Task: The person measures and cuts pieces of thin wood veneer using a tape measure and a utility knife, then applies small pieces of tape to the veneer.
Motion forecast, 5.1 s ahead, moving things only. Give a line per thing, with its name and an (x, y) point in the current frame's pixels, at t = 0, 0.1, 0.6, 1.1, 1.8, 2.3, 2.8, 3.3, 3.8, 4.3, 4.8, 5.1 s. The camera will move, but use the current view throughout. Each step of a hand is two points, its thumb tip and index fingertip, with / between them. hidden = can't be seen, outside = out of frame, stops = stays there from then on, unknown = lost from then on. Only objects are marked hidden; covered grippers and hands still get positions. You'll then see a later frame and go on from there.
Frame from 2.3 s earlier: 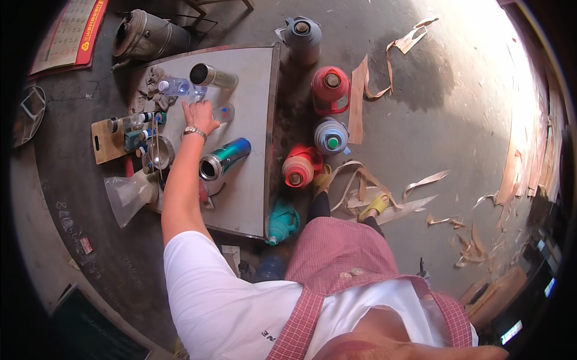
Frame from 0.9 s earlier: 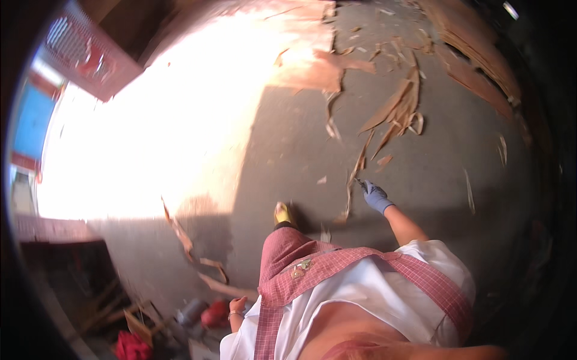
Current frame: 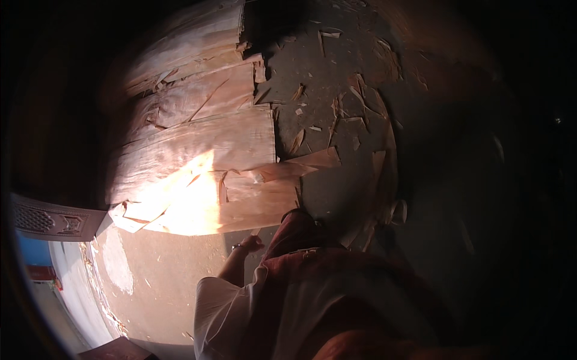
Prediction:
utility knife: hidden hidden hidden hidden hidden (223, 6) outside outside outside (218, 2) (220, 1) outside
bamboo stick: hidden hidden (215, 13) (215, 13) (215, 13) (215, 13) (212, 22) (201, 22) (200, 11) (235, 5) (236, 3) outside
large veneer sheet: (185, 40) (185, 40) (185, 40) (185, 40) (185, 40) (185, 40) (185, 40) (207, 13) (203, 14) (200, 5) (197, 10) (194, 8)
small veneer scraps: hidden hidden hidden (220, 11) (220, 11) (219, 9) outside hidden hidden hidden hidden hidden
left hand: (263, 247)/(259, 245) (258, 250)/(255, 249) (269, 71)/(269, 75) (256, 57)/(251, 66) (234, 4)/(222, 5) (223, 9)/(218, 11) (244, 4)/(246, 8) (243, 5)/(246, 4) (236, 3)/(238, 2) (241, 4)/(238, 7) (240, 6)/(240, 6) (235, 3)/(236, 3)
right hand: (371, 228)/(375, 228) (361, 182)/(363, 182) (366, 102)/(369, 105) (317, 23)/(319, 23) (265, 6)/(267, 6) (221, 5)/(223, 6) outside outside outside (218, 2)/(218, 4) outside/(219, 2) outside

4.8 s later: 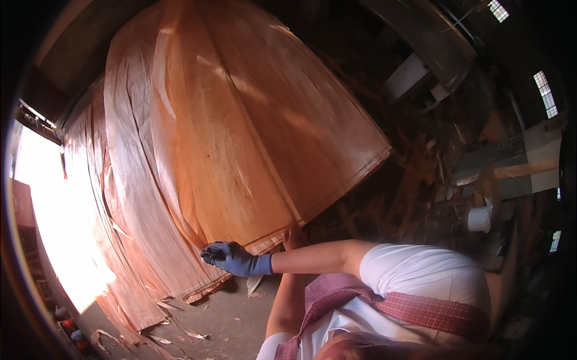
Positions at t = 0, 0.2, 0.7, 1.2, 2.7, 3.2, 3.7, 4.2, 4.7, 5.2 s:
utility knife: (208, 256) (243, 263) (303, 200) (368, 169) (476, 73) (468, 61) (457, 62) (456, 67) (455, 66) (462, 65)
bamboo stick: (298, 222) (300, 224) (322, 241) (392, 220) (487, 91) (478, 76) (467, 75) hidden hidden hidden
large veneer sheet: (203, 144) (191, 141) (175, 151) (210, 129) (445, 41) (437, 29) (430, 27) (430, 30) (433, 30) (435, 29)
left hand: (299, 229)/(300, 227) (295, 223)/(297, 221) (296, 218)/(301, 215) (218, 282)/(233, 274) (447, 82)/(444, 85) (436, 72)/(436, 75) stops
right hand: (207, 259)/(208, 252) (242, 268)/(239, 259) (292, 210)/(300, 194) (357, 185)/(356, 184) (475, 74)/(474, 72) (467, 62)/(467, 60) (457, 63)/(456, 61) (456, 67)/(457, 66) (455, 66)/(454, 68) (461, 64)/(461, 65)

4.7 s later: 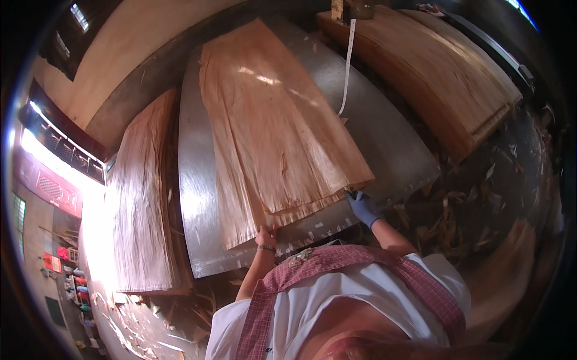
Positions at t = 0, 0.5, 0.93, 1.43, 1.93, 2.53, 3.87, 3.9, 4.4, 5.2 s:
utility knife: (352, 193) (398, 174) (389, 172) (378, 169) (378, 168) (436, 207) (407, 252) (407, 259) (422, 292) (462, 195)
bamboo stick: hidden hidden hidden hidden (372, 158) (410, 155) (323, 119) stops
large veneer sheet: (275, 139) (284, 135) (276, 138) (267, 138) (274, 135) (286, 136) (327, 117) stops
left hand: (261, 223)/(265, 225) (263, 227)/(264, 228) (255, 242)/(255, 247) (244, 250)/(247, 254) (236, 236)/(237, 238) (231, 236)/(236, 238) (310, 204)/(308, 192) (317, 201)/(316, 188) (374, 181)/(372, 163) (399, 125)/(393, 114)
right hand: (347, 195)/(355, 195) (392, 175)/(401, 174) (388, 168)/(397, 162) (375, 170)/(383, 164) (374, 168)/(383, 165) (436, 207)/(441, 208) (406, 250)/(409, 252) (404, 256)/(407, 258) (422, 288)/(420, 294) (460, 196)/(461, 195)

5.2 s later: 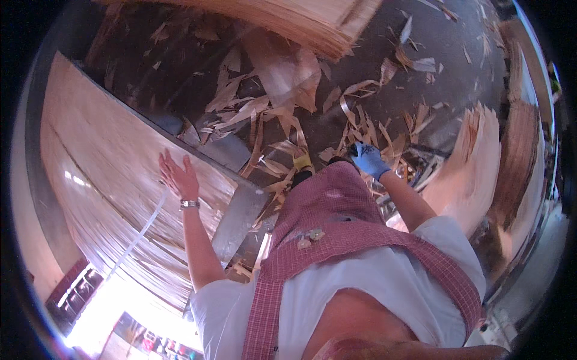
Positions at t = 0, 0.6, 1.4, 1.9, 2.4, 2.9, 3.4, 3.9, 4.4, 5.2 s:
utility knife: (355, 148) (317, 83) (280, 84) outside hidden (51, 146) (76, 187) (105, 156) (84, 193) (133, 158)
irregular knotted veneer piece: (282, 67) (286, 79) (261, 99) (280, 46) (112, 53) (106, 141) (132, 177) (111, 194) (108, 240) (146, 207)
left hand: (185, 156)/(166, 149) (163, 157)/(151, 165) (177, 153)/(159, 152) (218, 82)/(234, 68) (37, 147)/(34, 152) (121, 168)/(113, 177) (126, 135)/(128, 136) (125, 194)/(126, 197) (123, 265)/(130, 275) (208, 212)/(214, 197)
right hand: (351, 155)/(356, 145) (313, 79)/(314, 78) (278, 88)/(277, 90) outside unknown

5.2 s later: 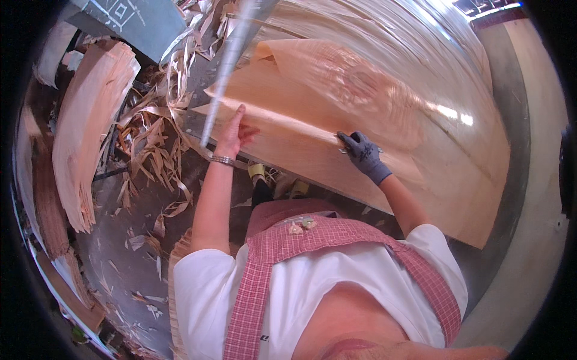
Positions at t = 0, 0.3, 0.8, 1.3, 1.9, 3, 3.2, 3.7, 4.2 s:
utility knife: (345, 148) (338, 150) (331, 136) (248, 77) (271, 90) (220, 124) (222, 123) (292, 140) (347, 133)
left hand: (242, 107)/(246, 116) (235, 117)/(233, 122) (270, 106)/(258, 91) (250, 96)/(237, 77) (250, 95)/(239, 77) (237, 99)/(236, 81) (242, 103)/(239, 81) (237, 106)/(236, 79) (234, 106)/(235, 77)
right hand: (346, 151)/(341, 134) (334, 149)/(337, 128) (327, 140)/(334, 120) (253, 85)/(255, 78) (277, 96)/(277, 90) (222, 126)/(216, 118) (225, 127)/(221, 122) (303, 145)/(302, 141) (353, 136)/(356, 134)

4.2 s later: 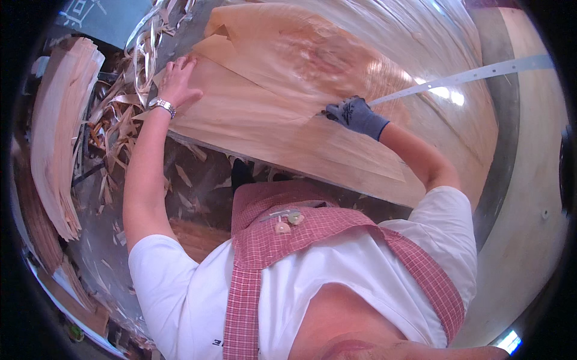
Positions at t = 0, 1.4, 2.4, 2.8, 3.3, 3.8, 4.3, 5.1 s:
utility knife: (326, 112) (369, 77) (467, 81) (536, 56) hidden (263, 89) (116, 150) hidden
irregular knotted veneer piece: (298, 67) (309, 53) (418, 76) (424, 104) (424, 104) (424, 104) (424, 104) hidden
white perforated tape strip: (455, 79) (455, 79) (455, 79) (455, 79) (370, 1) (278, 96) (194, 64) hidden
left hand: (196, 93)/(194, 60) (194, 92)/(193, 58) (197, 95)/(195, 54) outside unknown
right hand: (334, 116)/(337, 112) (359, 84)/(374, 67) (463, 81)/(466, 81) (525, 46)/(518, 22) unknown

